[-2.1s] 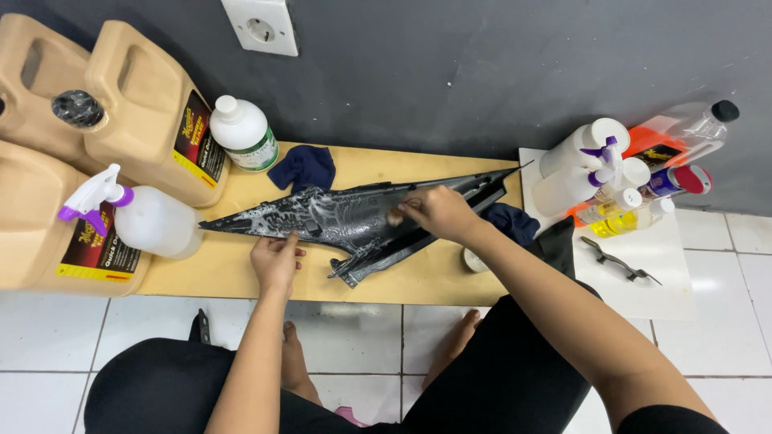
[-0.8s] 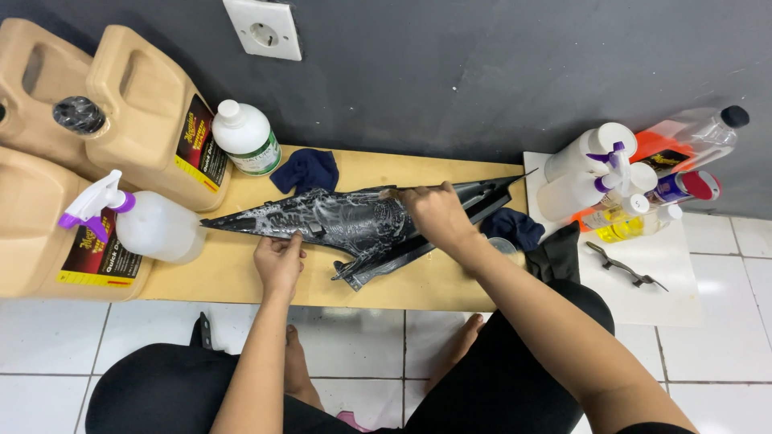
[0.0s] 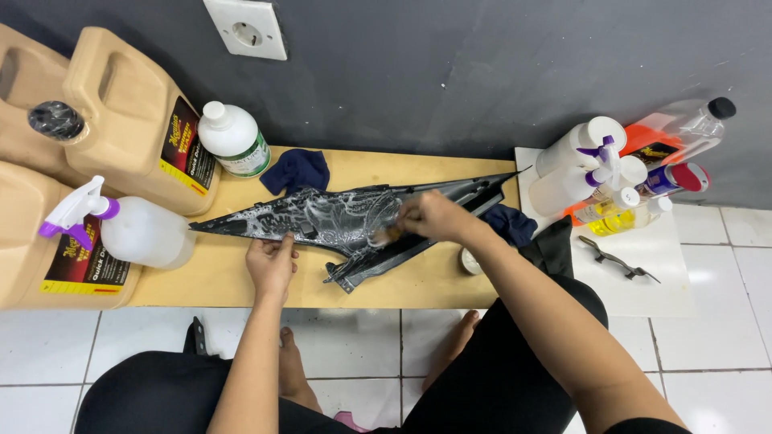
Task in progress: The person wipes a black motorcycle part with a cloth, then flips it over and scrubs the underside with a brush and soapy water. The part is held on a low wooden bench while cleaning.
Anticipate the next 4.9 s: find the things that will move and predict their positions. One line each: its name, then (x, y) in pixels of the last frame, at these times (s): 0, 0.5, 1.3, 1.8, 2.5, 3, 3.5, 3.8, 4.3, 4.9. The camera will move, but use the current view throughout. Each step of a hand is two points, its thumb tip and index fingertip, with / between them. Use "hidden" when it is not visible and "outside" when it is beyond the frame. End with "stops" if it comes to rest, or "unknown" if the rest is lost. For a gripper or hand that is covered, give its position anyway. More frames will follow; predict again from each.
small wooden-handled brush: (396, 228) (404, 210) (409, 236) (427, 195) (400, 196) (450, 189) (444, 207) (442, 210) (451, 185) (503, 161)
right hand: (399, 224)/(398, 221) (391, 209)/(401, 218) (397, 223)/(404, 236) (424, 191)/(423, 194) (403, 206)/(398, 200) (447, 192)/(445, 186) (437, 196)/(443, 207) (435, 195)/(440, 210) (449, 180)/(448, 181) (504, 140)/(511, 161)

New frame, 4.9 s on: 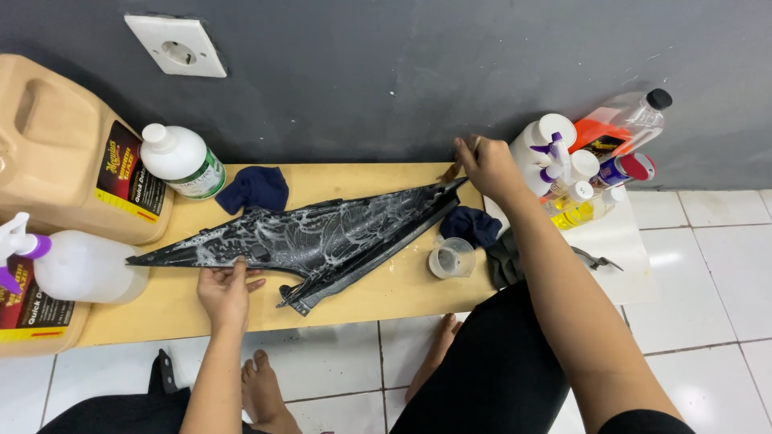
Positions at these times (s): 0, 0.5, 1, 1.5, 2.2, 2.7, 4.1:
small wooden-handled brush: (458, 164) (447, 179) (442, 174) (441, 184) (417, 218) (436, 206) (376, 235)
left hand: (242, 260)/(230, 264) (242, 261)/(231, 264) (242, 261)/(230, 265) (243, 261)/(231, 266) (308, 290)/(306, 298) (316, 293)/(308, 299) (315, 294)/(307, 300)
right hand: (457, 143)/(466, 164) (444, 155)/(456, 172) (435, 157)/(447, 173) (424, 166)/(437, 185) (408, 208)/(417, 217) (434, 189)/(447, 198) (359, 229)/(367, 236)

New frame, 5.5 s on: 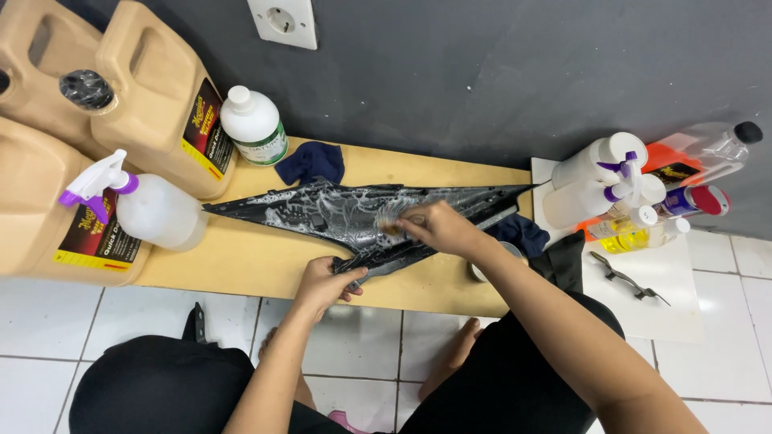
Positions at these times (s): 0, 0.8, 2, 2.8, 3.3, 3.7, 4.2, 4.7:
small wooden-handled brush: (399, 223) (388, 231) (366, 204) (383, 209) (400, 206) (384, 213) (386, 222) (323, 208)
left hand: (368, 272)/(357, 274) (375, 269)/(363, 272) (380, 267)/(369, 270) (379, 266)/(368, 268) (378, 267)/(365, 269) (380, 264)/(368, 268) (305, 226)/(302, 232) (306, 229)/(302, 224)
right hand: (397, 222)/(395, 224) (384, 223)/(385, 228) (366, 203)/(365, 205) (378, 203)/(383, 206) (395, 202)/(405, 214) (385, 206)/(385, 218) (383, 206)/(387, 224) (324, 193)/(322, 198)

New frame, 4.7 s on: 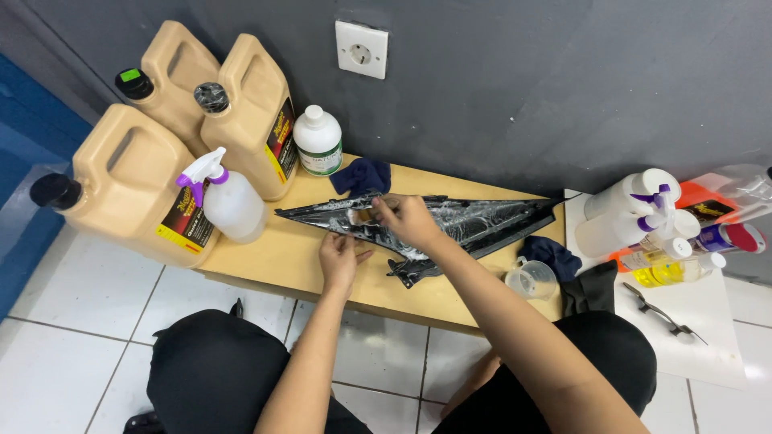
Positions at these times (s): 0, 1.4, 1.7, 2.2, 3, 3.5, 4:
small wooden-handled brush: (373, 215) (409, 218) (434, 238) (454, 219) (430, 227) (420, 231) (414, 228)
left hand: (351, 235)/(347, 231) (355, 242)/(348, 238) (355, 244)/(348, 239) (364, 242)/(346, 235) stops
right hand: (376, 201)/(373, 206) (408, 214)/(408, 216) (428, 231)/(429, 238) (454, 213)/(456, 219) (428, 223)/(432, 231) (416, 224)/(417, 232) (412, 219)/(410, 222)

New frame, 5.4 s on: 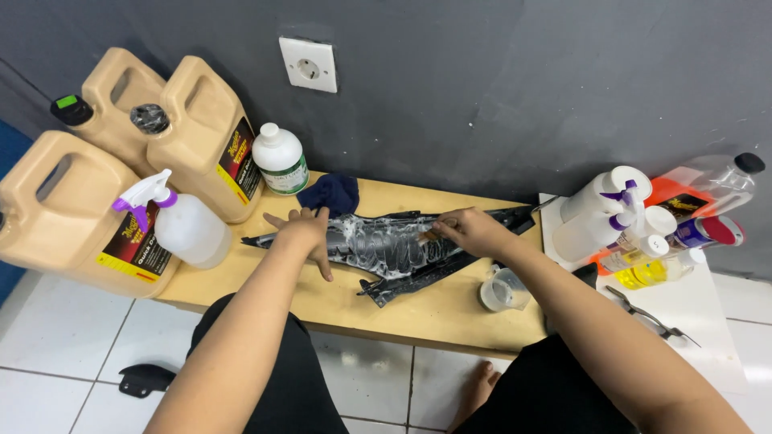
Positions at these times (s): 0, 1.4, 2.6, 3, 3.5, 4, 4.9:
small wooden-handled brush: (434, 234) (370, 254) (391, 249) (376, 226) (363, 232) (379, 237) (362, 256)
left hand: (330, 283)/(325, 212) (308, 258)/(324, 218) (311, 260)/(325, 216) stops
right hand: (434, 225)/(434, 227) (374, 246)/(369, 250) (390, 239)/(395, 251) (378, 229)/(374, 229) (369, 234)/(365, 230) (381, 235)/(382, 237) (362, 250)/(357, 251)

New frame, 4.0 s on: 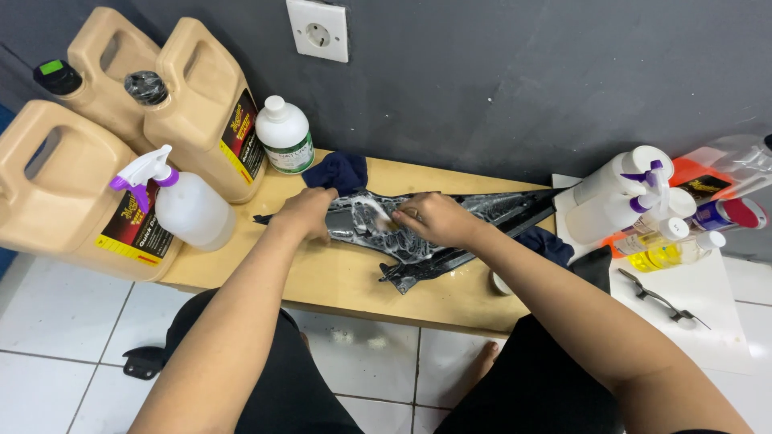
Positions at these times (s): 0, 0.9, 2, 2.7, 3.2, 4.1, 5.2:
small wooden-handled brush: (393, 217) (377, 236) (418, 229) (412, 226) (347, 235) (367, 220) (416, 218)
left hand: (323, 242)/(335, 195) (324, 243)/(335, 196) (323, 243)/(335, 195) (319, 250)/(332, 195) (307, 249)/(315, 211) (314, 246)/(323, 206) (311, 244)/(320, 203)
right hand: (396, 215)/(396, 217) (377, 230)/(371, 232) (411, 225)/(414, 230) (405, 217)/(411, 224) (364, 239)/(356, 239) (367, 223)/(365, 219) (416, 210)/(415, 213)

